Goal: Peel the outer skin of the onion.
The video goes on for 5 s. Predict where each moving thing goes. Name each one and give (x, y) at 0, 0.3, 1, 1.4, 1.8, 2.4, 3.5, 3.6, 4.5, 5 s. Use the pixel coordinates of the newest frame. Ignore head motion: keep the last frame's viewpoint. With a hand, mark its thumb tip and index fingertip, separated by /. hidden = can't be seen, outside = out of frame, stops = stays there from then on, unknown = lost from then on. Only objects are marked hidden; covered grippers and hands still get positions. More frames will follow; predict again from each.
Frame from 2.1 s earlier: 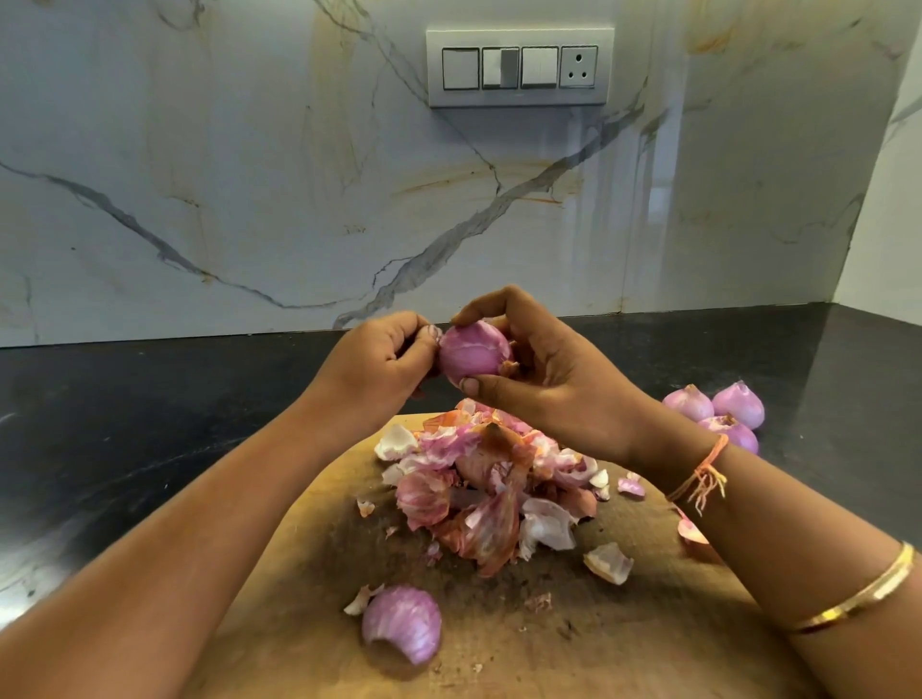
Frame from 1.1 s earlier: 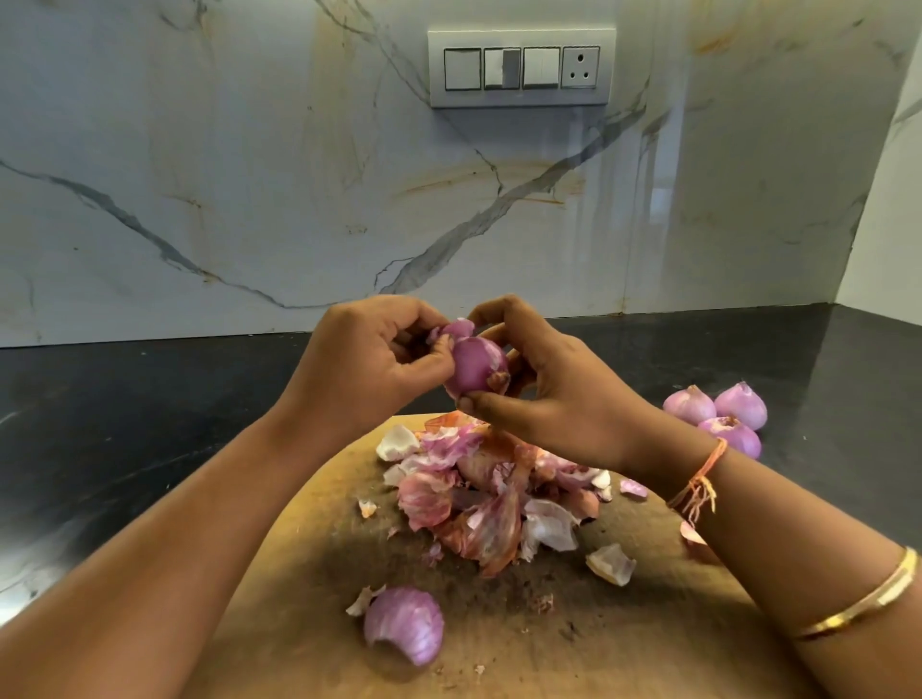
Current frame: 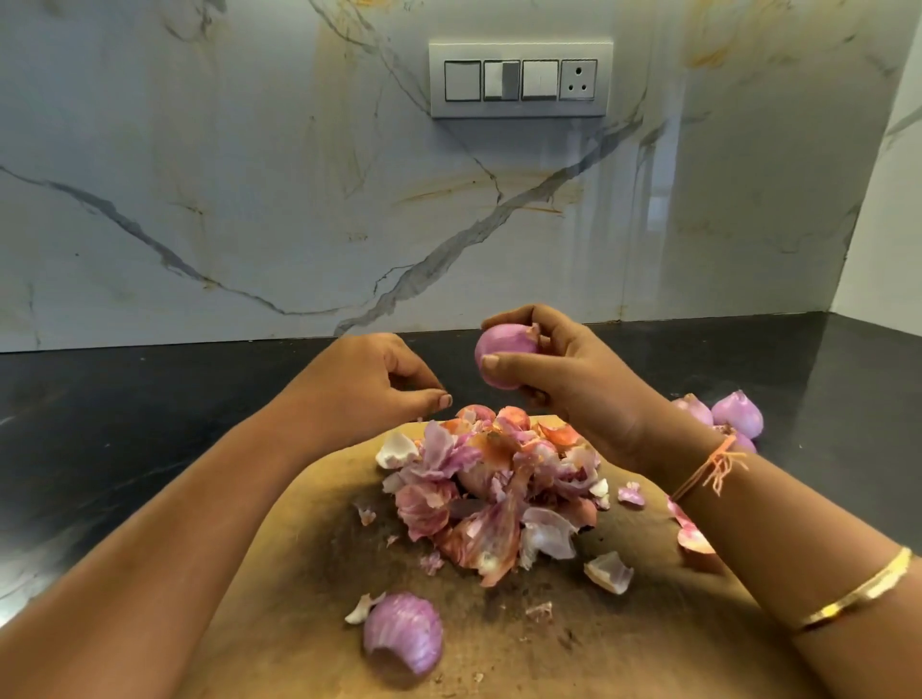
purple peeled onion: (507, 353) (500, 366) (502, 376) (500, 351) (531, 370) (516, 347) (529, 358) (528, 361) (538, 380) (504, 342)
left hand: (454, 390)/(449, 395) (461, 341)/(474, 318) (477, 367)/(487, 352) (461, 340)/(474, 327) (475, 369)/(501, 355) (476, 363)/(485, 360) (488, 348)/(497, 338) (488, 351)/(489, 344) (419, 313)/(427, 312) (451, 341)/(471, 330)
right hand: (481, 361)/(485, 327) (463, 388)/(485, 331) (463, 396)/(464, 356) (468, 360)/(480, 330) (508, 323)/(507, 368) (489, 334)/(489, 347) (509, 318)/(528, 383) (506, 320)/(529, 387) (506, 333)/(533, 410) (493, 351)/(485, 307)

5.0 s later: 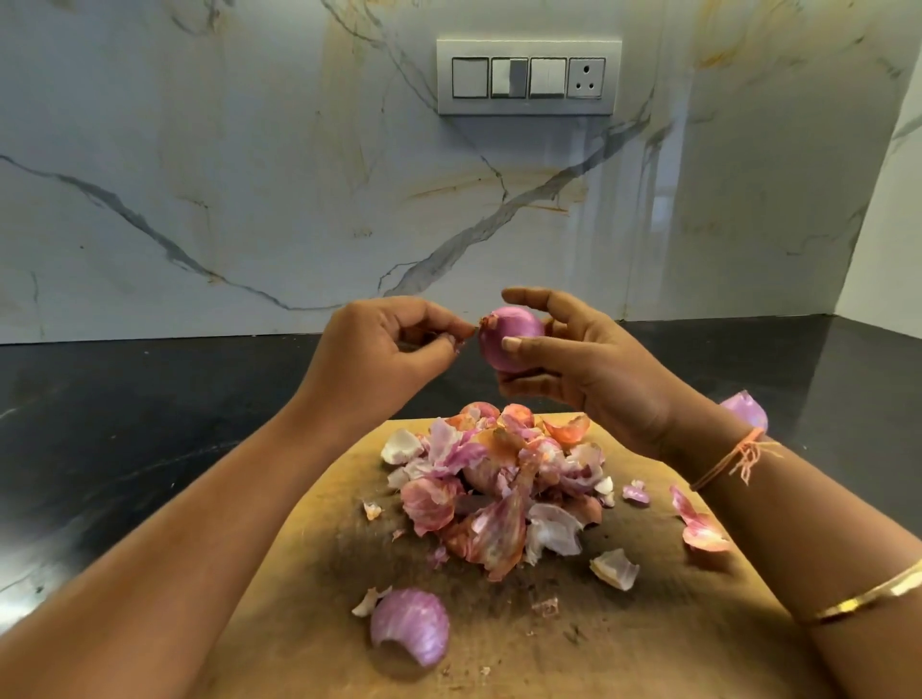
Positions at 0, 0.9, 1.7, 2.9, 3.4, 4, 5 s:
purple peeled onion: (511, 339) (510, 342) (536, 341) (529, 338) (533, 341) (533, 347) (545, 348)
left hand: (458, 336)/(479, 325) (479, 339)/(479, 339) (499, 336)/(502, 322) (471, 346)/(484, 332) (495, 339)/(502, 335) (484, 343)/(492, 346) (501, 341)/(513, 317)
right hand: (501, 347)/(492, 303) (472, 372)/(503, 311) (531, 328)/(494, 326) (493, 358)/(504, 307) (489, 368)/(516, 303) (488, 380)/(502, 320) (520, 332)/(501, 343)

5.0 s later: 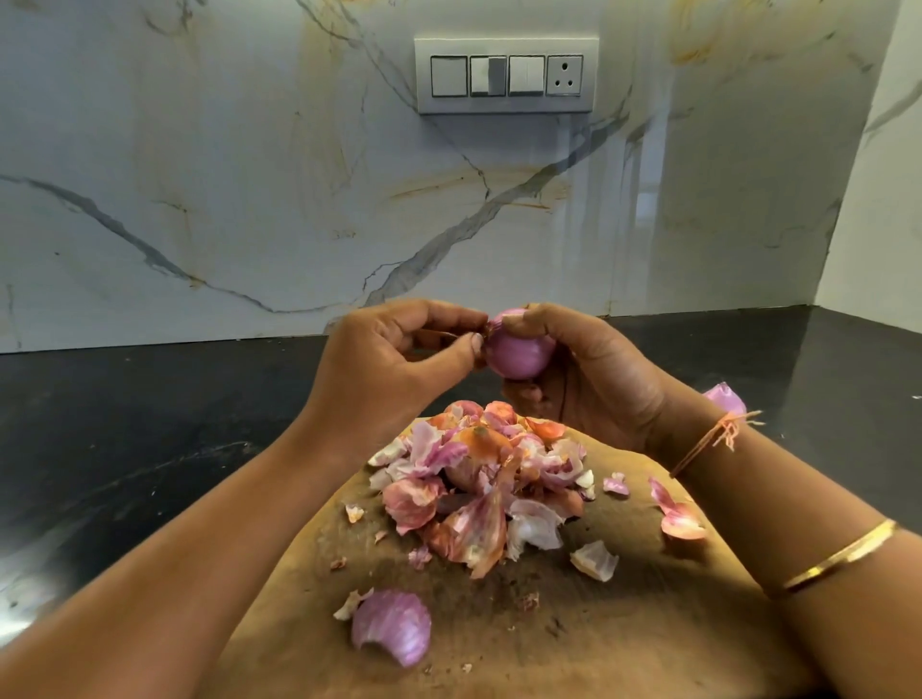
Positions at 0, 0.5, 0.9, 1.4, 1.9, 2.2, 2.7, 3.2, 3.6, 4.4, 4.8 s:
purple peeled onion: (519, 346) (511, 359) (502, 357) (619, 362) (774, 430) (779, 429) (772, 429) stops
onion with orange-brown skin: (480, 454) (480, 454) (480, 454) (480, 454) (480, 454) (480, 454) (480, 454) (480, 454) (474, 455) (477, 364) (483, 366)
left hand: (478, 340)/(489, 316) (473, 343)/(483, 332) (438, 342)/(449, 332) (448, 343)/(430, 355) (450, 357)/(431, 360) (433, 354)/(425, 348) (426, 356)/(442, 354) (409, 333)/(424, 353) (413, 331)/(410, 351) (461, 356)/(465, 339) (458, 350)/(471, 340)
right hand: (496, 330)/(479, 342) (488, 344)/(472, 355) (488, 370)/(475, 339) (584, 344)/(596, 327) (747, 420)/(752, 424) (780, 429)/(769, 430) (771, 413)/(747, 393) (515, 408)/(491, 386) (444, 477)/(452, 423) (442, 388)/(453, 340) (450, 393)/(460, 336)

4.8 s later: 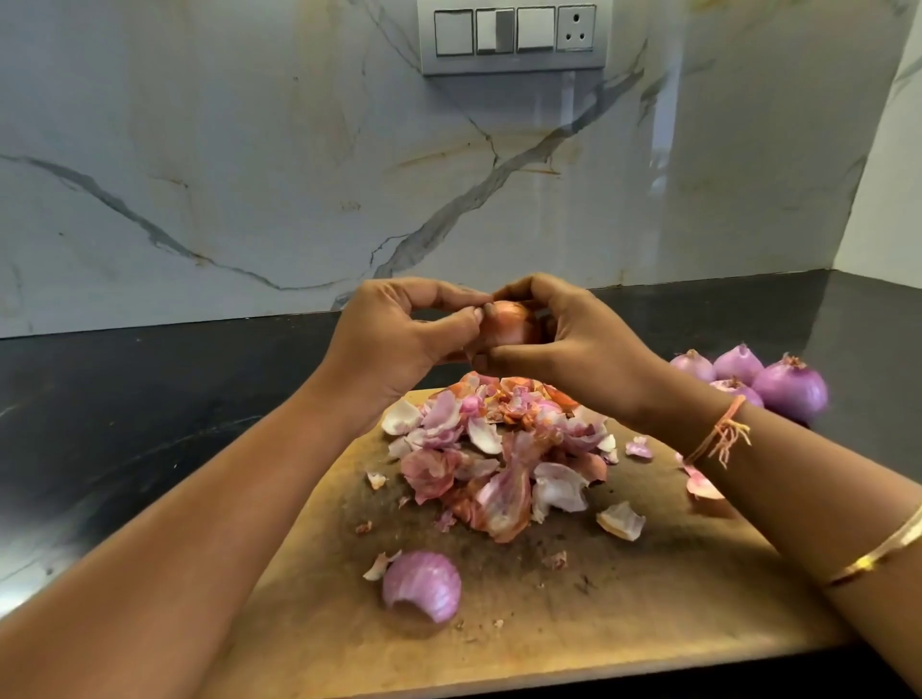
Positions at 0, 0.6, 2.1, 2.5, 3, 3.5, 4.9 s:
onion with orange-brown skin: (504, 329) (484, 315) (536, 318) (524, 333) stops
left hand: (478, 314)/(491, 303) (458, 291)/(462, 290) (473, 320)/(487, 312) (519, 325)/(520, 301) (478, 309)/(504, 301) (500, 310)/(507, 305) (501, 319)/(513, 299)
right hand: (471, 357)/(479, 300) (460, 339)/(457, 286) (565, 302)/(503, 305) (548, 311)/(503, 317) (534, 302)/(497, 317) (534, 307)/(490, 324) (511, 328)/(478, 308)

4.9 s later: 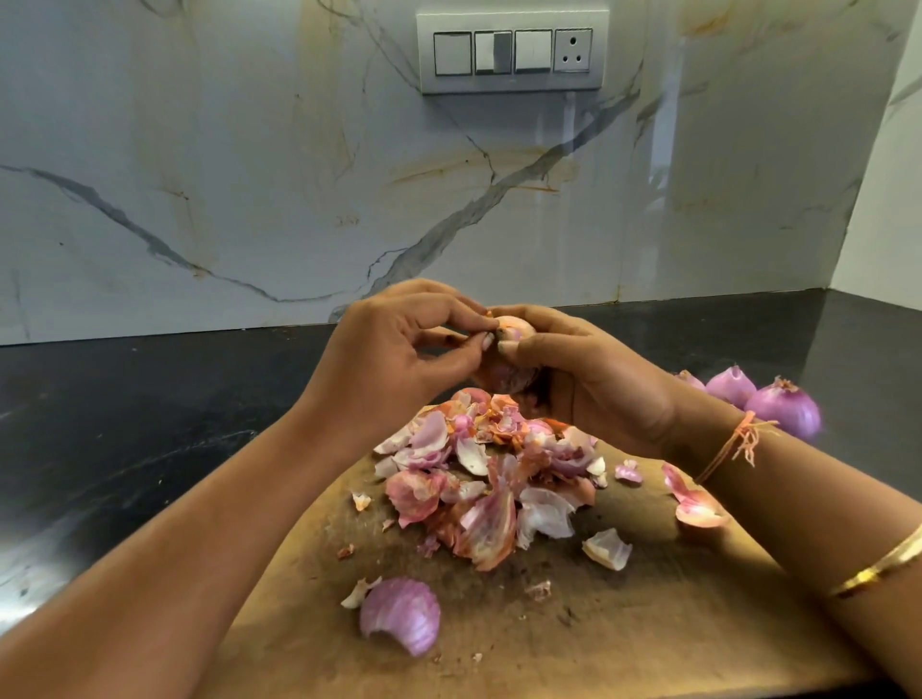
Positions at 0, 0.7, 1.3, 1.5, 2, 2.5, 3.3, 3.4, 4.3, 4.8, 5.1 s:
onion with orange-brown skin: (507, 355) (505, 355) (504, 349) (505, 348) (498, 356) (509, 334) (530, 330) (531, 331) (520, 331) (522, 331) (543, 304)
left hand: (489, 339)/(501, 320) (445, 313)/(448, 315) (504, 344)/(493, 329) (494, 338)/(490, 328) (459, 331)/(473, 335) (454, 339)/(462, 349) (511, 345)/(494, 309) (507, 342)/(490, 308) (515, 371)/(497, 298) (505, 352)/(495, 333) (507, 398)/(486, 383)
right hand: (498, 350)/(467, 328) (503, 354)/(486, 332) (487, 366)/(482, 319) (485, 371)/(483, 317) (490, 378)/(476, 326) (522, 340)/(495, 315) (547, 307)/(494, 351) (546, 308)/(493, 350) (519, 310)/(489, 328) (519, 299)/(495, 339) (549, 277)/(512, 316)

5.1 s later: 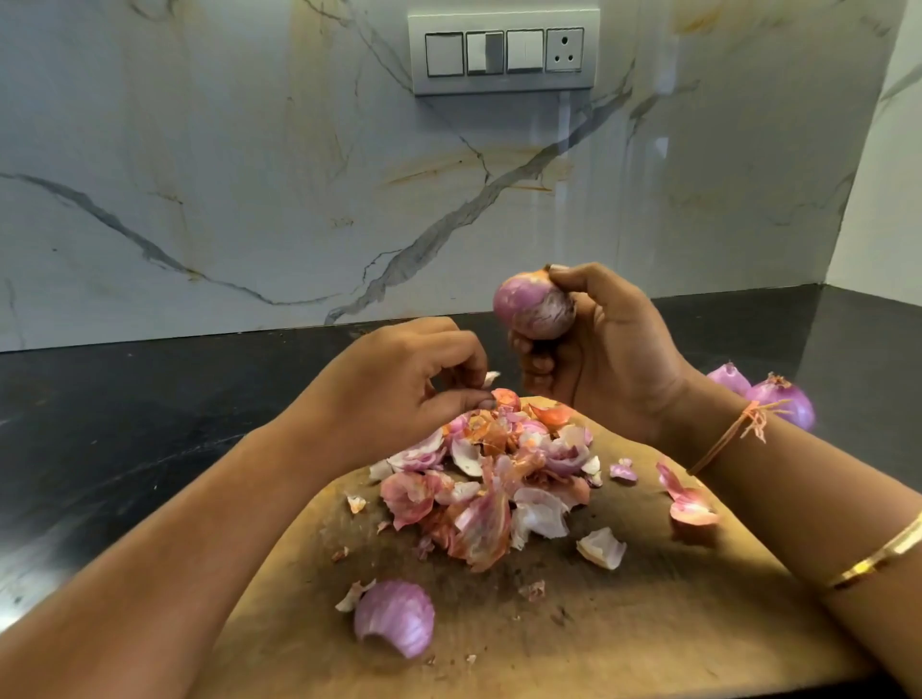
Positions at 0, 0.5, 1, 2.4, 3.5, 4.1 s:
onion with orange-brown skin: (534, 304) (504, 328) (509, 319) (519, 316) (516, 332) (511, 333)
left hand: (500, 399)/(479, 384) (502, 360)/(484, 302) (484, 343)/(469, 320) (477, 362)/(459, 358) (474, 349)/(476, 349) (511, 376)/(496, 301)
right hand: (541, 277)/(504, 317) (507, 307)/(480, 319) (522, 288)/(481, 298) (534, 287)/(494, 299) (514, 304)/(483, 314) (507, 302)/(485, 314)

